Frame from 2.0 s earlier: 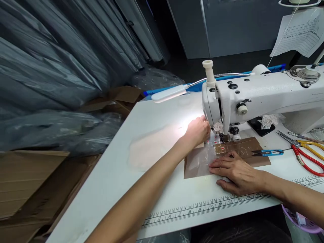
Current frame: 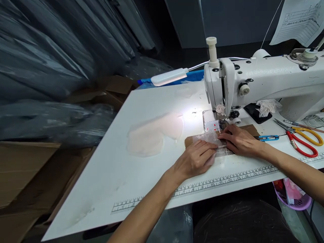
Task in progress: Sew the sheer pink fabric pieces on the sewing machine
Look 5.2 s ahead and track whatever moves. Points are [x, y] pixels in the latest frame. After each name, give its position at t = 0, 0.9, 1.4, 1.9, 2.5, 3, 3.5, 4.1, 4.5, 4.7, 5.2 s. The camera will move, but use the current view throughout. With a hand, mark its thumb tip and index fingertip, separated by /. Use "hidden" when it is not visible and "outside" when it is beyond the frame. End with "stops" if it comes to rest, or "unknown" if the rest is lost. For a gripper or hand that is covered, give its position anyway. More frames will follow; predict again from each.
sheer pink fabric piece: [209, 144] [210, 145] [209, 145] [208, 145] [210, 142] [213, 141] [212, 141] [213, 140] [213, 141] [213, 142] [215, 138]
left hand: [214, 152]/[217, 154] [219, 154]/[219, 154] [217, 153]/[217, 153] [215, 151]/[212, 145] [217, 141]/[218, 135] [218, 133]/[219, 127] [217, 134]/[219, 127] [217, 134]/[220, 128] [218, 134]/[220, 128] [218, 135]/[220, 128] [219, 140]/[222, 138]
right hand: [225, 141]/[218, 138] [227, 141]/[218, 138] [231, 137]/[222, 136] [228, 147]/[218, 147] [228, 147]/[219, 148] [229, 141]/[219, 138] stops

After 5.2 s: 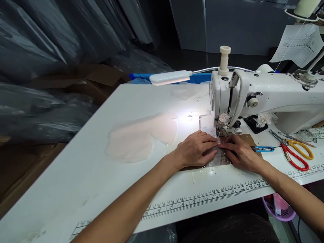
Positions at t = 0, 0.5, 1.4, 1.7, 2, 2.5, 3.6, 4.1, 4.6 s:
sheer pink fabric piece: [212, 146] [210, 144] [210, 138] [211, 142] [210, 143] [211, 142] [208, 137] [208, 133] [206, 130]
left hand: [216, 149]/[219, 146] [216, 150]/[218, 143] [212, 137]/[213, 131] [211, 147]/[212, 149] [215, 153]/[217, 152] [215, 160]/[218, 155] [212, 153]/[217, 144] [213, 149]/[216, 140] [216, 148]/[214, 137]
right hand: [226, 150]/[216, 147] [225, 149]/[216, 144] [233, 140]/[224, 137] [232, 141]/[223, 139] [227, 147]/[218, 142] [227, 149]/[217, 144] [224, 147]/[216, 141] [223, 146]/[215, 139] unknown

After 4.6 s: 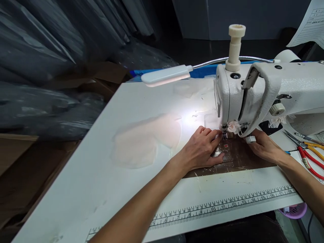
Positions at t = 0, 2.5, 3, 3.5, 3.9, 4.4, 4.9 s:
sheer pink fabric piece: [213, 132] [198, 120] [202, 121] [210, 128] [208, 151] [208, 153] [207, 156]
blue thread snips: [287, 153] [287, 153] [287, 153] [287, 153] [277, 159] [245, 154] [228, 150]
left hand: [224, 152]/[222, 139] [193, 115]/[199, 112] [200, 123]/[203, 115] [207, 130]/[207, 116] [221, 153]/[221, 133] [221, 154]/[221, 132] [219, 152]/[218, 128]

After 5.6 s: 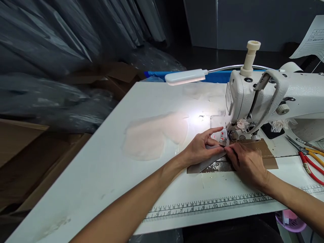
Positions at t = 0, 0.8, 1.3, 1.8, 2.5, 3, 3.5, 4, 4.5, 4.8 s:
sheer pink fabric piece: [212, 154] [212, 154] [206, 140] [205, 136] [213, 144] [211, 147] [209, 147] stops
blue thread snips: [229, 148] [228, 148] [240, 140] [233, 146] [238, 143] [227, 144] [223, 144] [222, 143] [221, 144] [227, 143]
left hand: [224, 149]/[223, 128] [225, 150]/[223, 129] [209, 140]/[210, 120] [208, 134]/[206, 119] [218, 146]/[216, 126] [219, 147]/[216, 125] [219, 144]/[209, 121] [219, 144]/[208, 120] [221, 144]/[209, 121] [220, 146]/[211, 120]
right hand: [226, 147]/[231, 152] [226, 146]/[230, 153] [238, 141]/[237, 153] [234, 144]/[233, 151] [237, 141]/[237, 153] [228, 143]/[227, 145] [221, 146]/[225, 148] [218, 144]/[224, 146] [220, 144]/[224, 146] [227, 142]/[228, 149]

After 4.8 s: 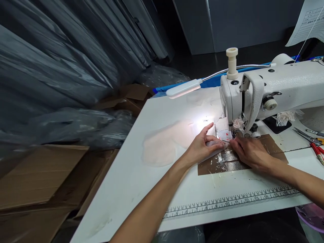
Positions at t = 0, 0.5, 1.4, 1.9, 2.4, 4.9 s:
sheer pink fabric piece: [214, 148] [209, 123] [211, 96] [200, 102] stops
blue thread snips: [231, 142] hidden hidden [264, 135] [286, 142] [286, 142]
left hand: [224, 146]/[214, 122] [214, 127]/[213, 116] [210, 98]/[208, 95] [218, 120]/[220, 118] [212, 124]/[218, 122] [215, 98]/[214, 94]
right hand: [231, 141]/[233, 148] [253, 134]/[258, 145] [250, 134]/[258, 145] [258, 134]/[255, 133] [283, 153]/[270, 146] unknown

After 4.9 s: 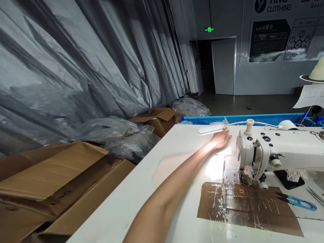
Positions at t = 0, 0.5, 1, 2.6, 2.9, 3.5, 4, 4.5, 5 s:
sheer pink fabric piece: hidden [172, 171] [171, 174] [241, 199] [239, 199] [237, 195] [241, 200] [229, 198] [232, 198]
left hand: [229, 136]/[229, 132] [178, 152]/[177, 147] [168, 159]/[170, 158] [237, 195]/[229, 185] [231, 181]/[223, 182] [225, 174]/[219, 171] [231, 200]/[234, 187] [228, 202]/[224, 181] [231, 197]/[226, 178]

